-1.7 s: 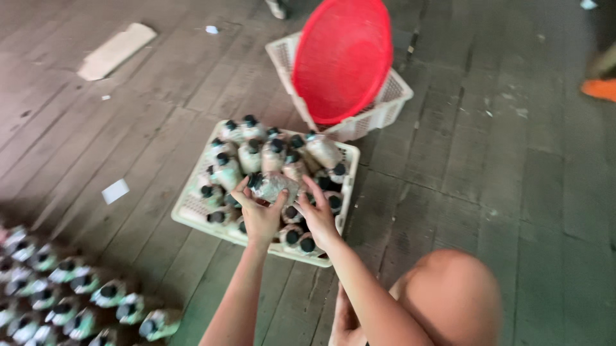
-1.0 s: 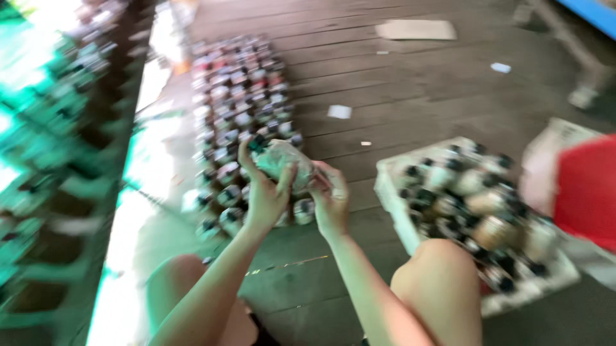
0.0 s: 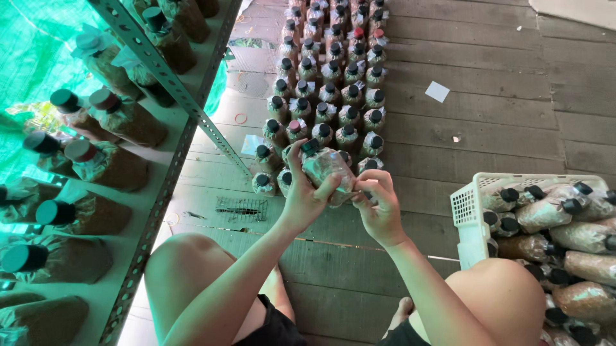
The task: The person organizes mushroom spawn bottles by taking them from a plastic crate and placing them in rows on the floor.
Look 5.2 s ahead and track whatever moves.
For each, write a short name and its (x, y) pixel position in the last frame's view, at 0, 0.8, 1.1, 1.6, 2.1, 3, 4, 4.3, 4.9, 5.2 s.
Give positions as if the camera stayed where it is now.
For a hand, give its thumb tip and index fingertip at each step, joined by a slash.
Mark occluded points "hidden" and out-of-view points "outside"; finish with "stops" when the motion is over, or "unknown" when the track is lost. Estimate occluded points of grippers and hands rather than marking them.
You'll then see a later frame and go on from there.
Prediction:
black-capped spawn bottle: (327, 170) (329, 170) (353, 197) (366, 182) (378, 182) (358, 188) (348, 193) (343, 200) (276, 222) (251, 213)
left hand: (335, 175)/(303, 142) (341, 180)/(308, 136) (365, 218)/(360, 181) (333, 176)/(338, 167) (346, 186)/(348, 174) (331, 193)/(334, 178) (352, 191)/(346, 174) (342, 190)/(342, 184) (266, 220)/(266, 221) (246, 216)/(238, 210)
right hand: (350, 192)/(352, 186) (351, 200)/(366, 167) (382, 184)/(345, 181) (405, 167)/(359, 176) (424, 161)/(370, 166) (382, 176)/(360, 165) (353, 184)/(346, 172) (341, 185)/(339, 178) (268, 213)/(277, 213) (242, 213)/(260, 208)

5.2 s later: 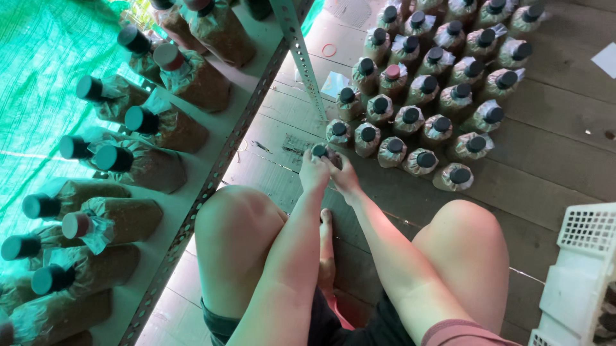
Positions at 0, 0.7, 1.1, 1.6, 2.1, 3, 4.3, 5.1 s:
left hand: (317, 159)/(309, 150) (314, 155)/(312, 157) (313, 159)/(306, 154) (312, 152)/(302, 151) (316, 162)/(313, 153) (324, 160)/(315, 143) (342, 156)/(307, 129) (417, 294)/(411, 293)
right hand: (316, 156)/(332, 155) (318, 177)/(335, 160) (314, 185)/(334, 156) (317, 187)/(328, 161) (319, 191)/(326, 161) (325, 194)/(337, 164) (329, 191)/(340, 155) (464, 279)/(466, 270)

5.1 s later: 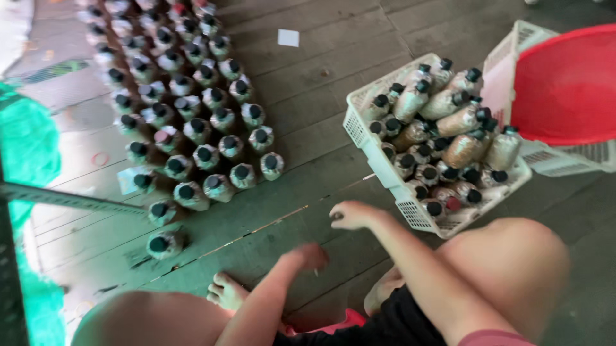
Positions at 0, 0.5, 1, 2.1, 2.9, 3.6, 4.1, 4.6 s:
black-capped spawn bottle: (432, 209) (432, 209) (432, 209) (439, 212) (451, 187) (330, 240) (314, 257) (316, 253)
left hand: (325, 260)/(324, 263) (228, 275)/(227, 274) (212, 307)/(202, 296) (362, 311)/(356, 315) (374, 268)/(380, 267) (331, 252)/(313, 238) (318, 257)/(304, 248) (317, 254)/(307, 246)
right hand: (332, 221)/(331, 214) (376, 151)/(381, 143) (373, 163)/(378, 156) (454, 226)/(429, 201) (457, 214)/(462, 171) (337, 267)/(326, 228) (322, 259)/(318, 246) (317, 252)/(315, 240)

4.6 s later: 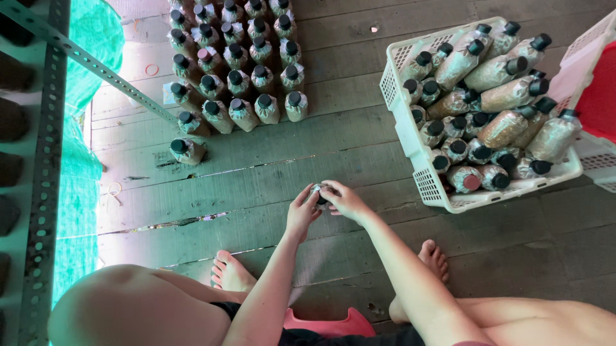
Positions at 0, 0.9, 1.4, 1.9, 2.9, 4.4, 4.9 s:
left hand: (318, 192)/(312, 185) (316, 198)/(308, 192) (318, 197)/(314, 190) (319, 195)/(304, 192) (309, 203)/(307, 194) (311, 200)/(302, 194) (306, 196)/(302, 190)
right hand: (319, 191)/(322, 183) (319, 195)/(321, 185) (319, 192)/(316, 187) (322, 197)/(325, 194) (310, 200)/(317, 193) stops

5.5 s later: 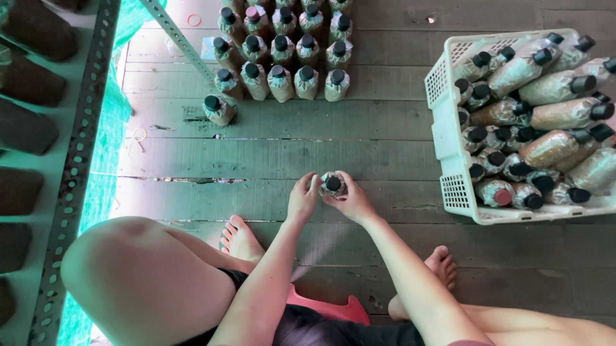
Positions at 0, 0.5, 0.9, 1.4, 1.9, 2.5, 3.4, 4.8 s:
black-capped spawn bottle: (333, 185) (304, 161) (270, 124) (248, 113) stops
red-capped spawn bottle: (496, 193) (496, 193) (496, 193) (496, 193) (496, 193) (497, 195) (500, 196) (351, 135)
left hand: (318, 176)/(316, 174) (303, 156)/(292, 151) (258, 126)/(253, 122) (246, 119)/(234, 114) (302, 136)/(302, 135) (489, 191)/(497, 172) (492, 206)/(515, 192) (338, 134)/(338, 116)
right hand: (319, 199)/(335, 172) (305, 174)/(308, 147) (265, 132)/(273, 110) (244, 125)/(255, 101) (302, 139)/(303, 124) (503, 151)/(508, 144) (567, 195)/(568, 190) (401, 130)/(381, 114)

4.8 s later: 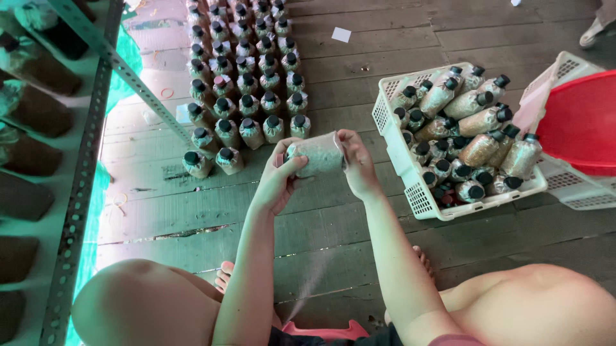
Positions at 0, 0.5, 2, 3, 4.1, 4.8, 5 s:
red-capped spawn bottle: (316, 156) (301, 153) (314, 220) (305, 209) (273, 173) (253, 156) (244, 155)
left hand: (305, 156)/(302, 143) (274, 149)/(288, 136) (319, 219)/(313, 207) (311, 203)/(307, 196) (298, 246)/(263, 209) stops
right hand: (353, 145)/(337, 137) (328, 154)/(325, 141) (312, 218)/(315, 209) (306, 201)/(309, 197) (267, 185)/(276, 163) (246, 170)/(260, 142) (236, 170)/(238, 136)

